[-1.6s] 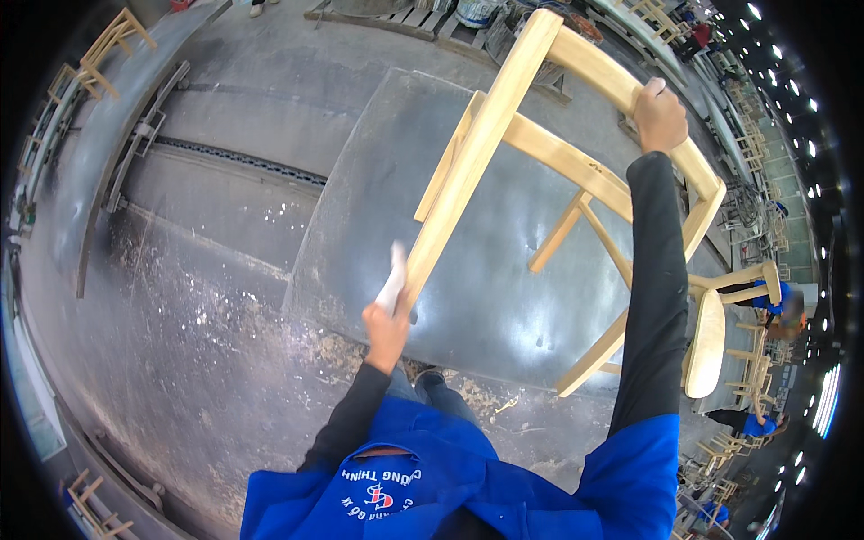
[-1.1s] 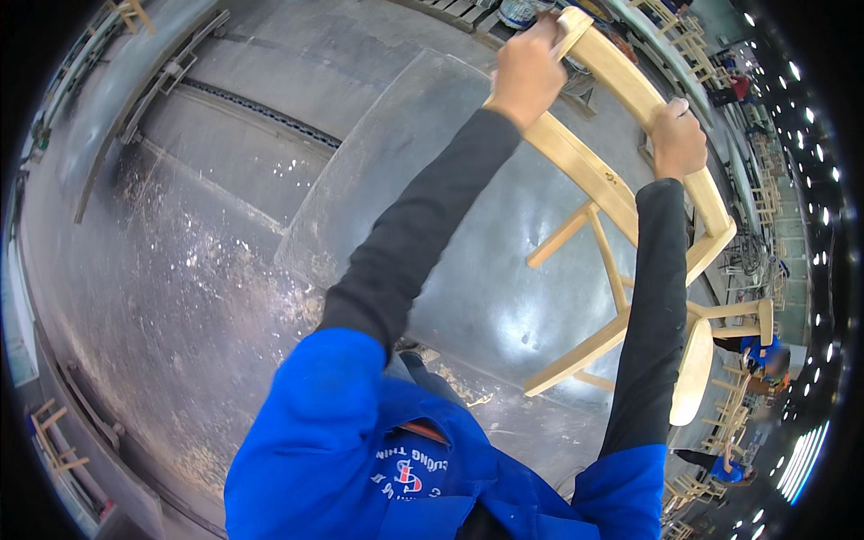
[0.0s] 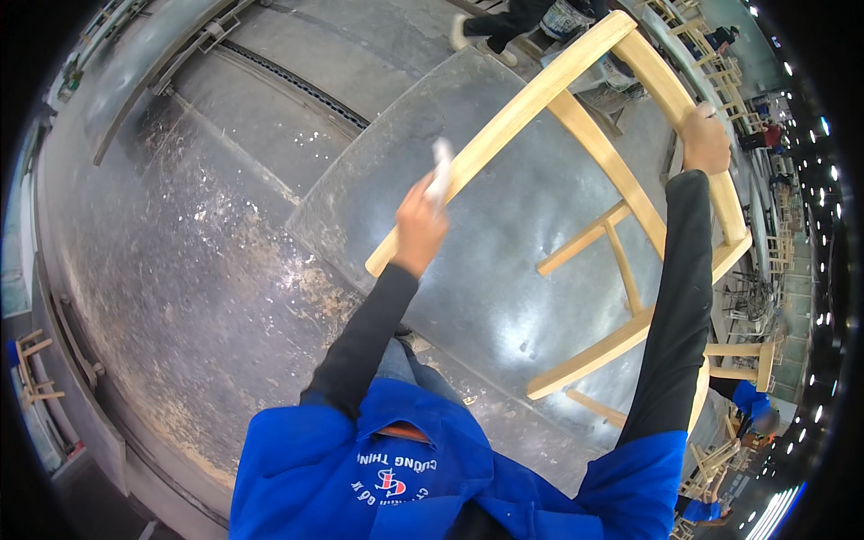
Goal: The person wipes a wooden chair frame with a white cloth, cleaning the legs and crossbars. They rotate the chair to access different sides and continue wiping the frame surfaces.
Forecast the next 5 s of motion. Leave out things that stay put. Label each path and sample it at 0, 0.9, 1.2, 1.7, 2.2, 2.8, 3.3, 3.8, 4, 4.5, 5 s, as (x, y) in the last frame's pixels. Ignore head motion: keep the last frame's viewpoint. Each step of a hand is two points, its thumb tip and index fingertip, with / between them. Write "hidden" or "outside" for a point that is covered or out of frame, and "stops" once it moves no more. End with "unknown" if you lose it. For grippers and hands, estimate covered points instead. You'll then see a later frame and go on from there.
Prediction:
wooden chair frame without seat: (614, 169) (656, 202) (635, 185) (627, 204) (628, 194) (631, 200) (631, 206) (621, 202) (627, 195) (620, 208) (618, 194)
white cloth: (440, 173) (572, 116) (555, 122) (547, 126) (549, 125) (589, 79) (603, 57) (699, 173) (610, 44) (615, 84) (607, 55)
left hand: (435, 202)/(443, 166) (586, 97)/(574, 74) (568, 79)/(557, 64) (570, 72)/(537, 68) (570, 78)/(535, 44) (568, 79)/(544, 44) (573, 105)/(556, 64) (597, 98)/(573, 110) (603, 95)/(579, 108) (591, 114)/(566, 111) (604, 114)/(580, 103)
right hand: (708, 106)/(704, 122) (616, 155)/(616, 146) (571, 132)/(569, 111) (564, 104)/(546, 97) (565, 92)/(547, 84) (594, 100)/(575, 79) (614, 85)/(595, 76) (679, 166)/(695, 135) (619, 79)/(614, 61) (635, 112)/(629, 73) (614, 88)/(618, 61)

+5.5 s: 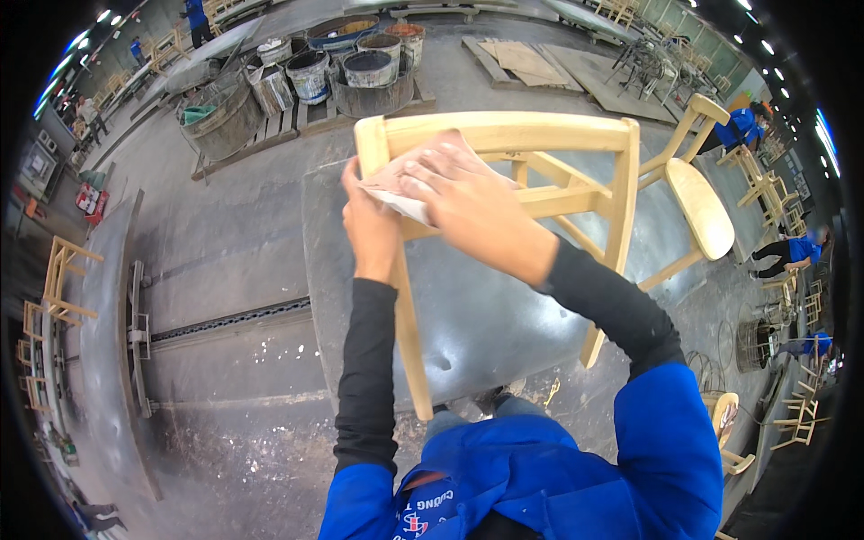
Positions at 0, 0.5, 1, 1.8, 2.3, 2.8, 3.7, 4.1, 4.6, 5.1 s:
wooden chair frame without seat: (527, 202) (533, 215) (571, 197) (510, 180) (484, 158) (504, 175) (508, 156) (514, 178) (516, 197) (529, 203)
white cloth: (409, 178) (662, 156) (646, 138) (651, 187) (585, 154) (624, 206) (471, 375) (487, 226) (578, 233) (473, 231)
left hand: (393, 181)/(357, 157) (383, 143)/(363, 135) (376, 123)/(358, 125) (397, 127)/(371, 132) (418, 299)/(390, 292) (426, 298)/(408, 302) (429, 237)/(402, 228) (439, 278)/(411, 264) (447, 300)/(416, 290) (450, 310)/(421, 297)
right hand: (437, 199)/(411, 167) (655, 151)/(646, 136) (635, 145)/(634, 129) (653, 188)/(646, 169) (598, 160)/(600, 159) (607, 218)/(615, 198) (464, 353)/(458, 357) (447, 226)/(440, 212) (604, 208)/(602, 198) (517, 208)/(486, 201)

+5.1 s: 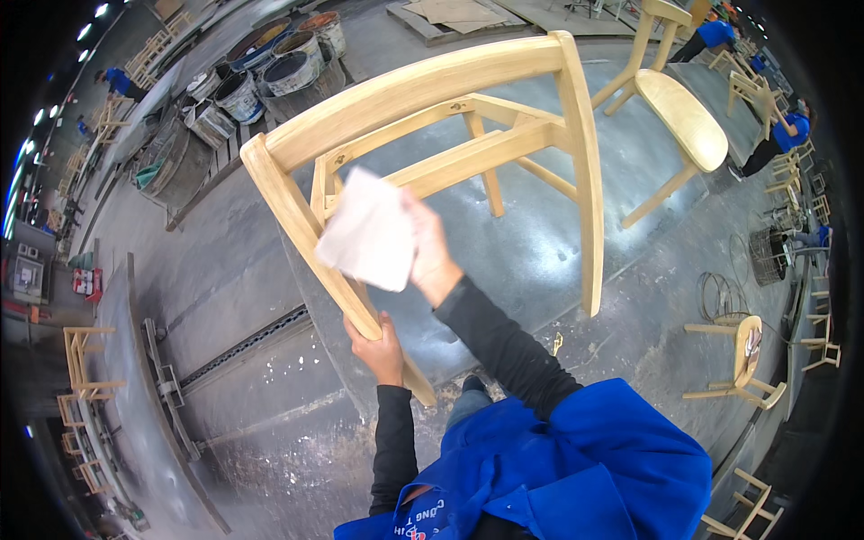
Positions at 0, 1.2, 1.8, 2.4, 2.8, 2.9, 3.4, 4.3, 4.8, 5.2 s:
wooden chair frame without seat: (445, 169) (495, 123) (489, 109) (482, 130) (470, 141) (470, 141) (474, 124) (462, 103) (443, 99) (443, 107)
white cloth: (367, 231) (567, 143) (592, 279) (589, 90) (574, 66) (566, 47) (589, 116) (575, 125) (607, 199) (609, 229)
left hand: (383, 313)/(352, 307) (510, 59)/(505, 21) (494, 44)/(495, 8) (357, 97)/(343, 53) (329, 145)/(325, 164) (324, 144)/(326, 165) (319, 160)/(323, 179) (371, 208)/(356, 219) (413, 285)/(404, 291) (449, 332)/(443, 351)
right hand: (410, 187)/(378, 190) (575, 163)/(586, 139) (598, 291)/(601, 267) (621, 91)/(595, 87) (593, 62)/(571, 62) (588, 40)/(566, 38) (603, 113)/(584, 114) (598, 125)/(588, 123) (618, 205)/(606, 206) (620, 232)/(609, 232)

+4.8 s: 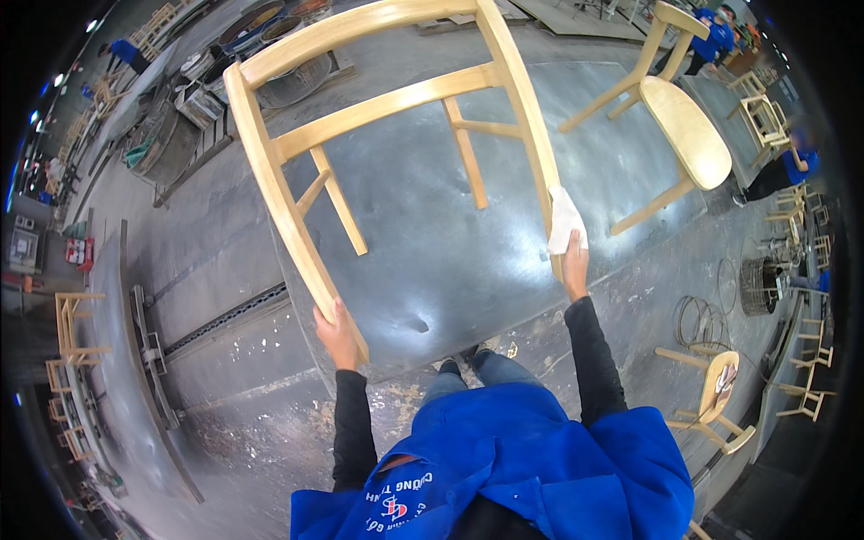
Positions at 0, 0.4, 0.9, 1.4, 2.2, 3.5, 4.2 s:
wooden chair frame without seat: (381, 108) (385, 115) (475, 104) (500, 108) (502, 113) (476, 110) (494, 225)
white cloth: (564, 220) (563, 251) (604, 246) (575, 187) (575, 155) (584, 224) (609, 220)
left hand: (335, 299)/(332, 301) (369, 345)/(367, 359) (543, 117)/(524, 132) (541, 133)/(521, 149) (552, 142)/(530, 154) (570, 133)/(538, 125) (327, 313)/(308, 312)
right hand: (575, 229)/(563, 227) (574, 257)/(564, 254) (609, 239)/(596, 238) (564, 167)/(546, 162) (567, 145)/(553, 148) (584, 216)/(573, 220) (630, 226)/(626, 185)

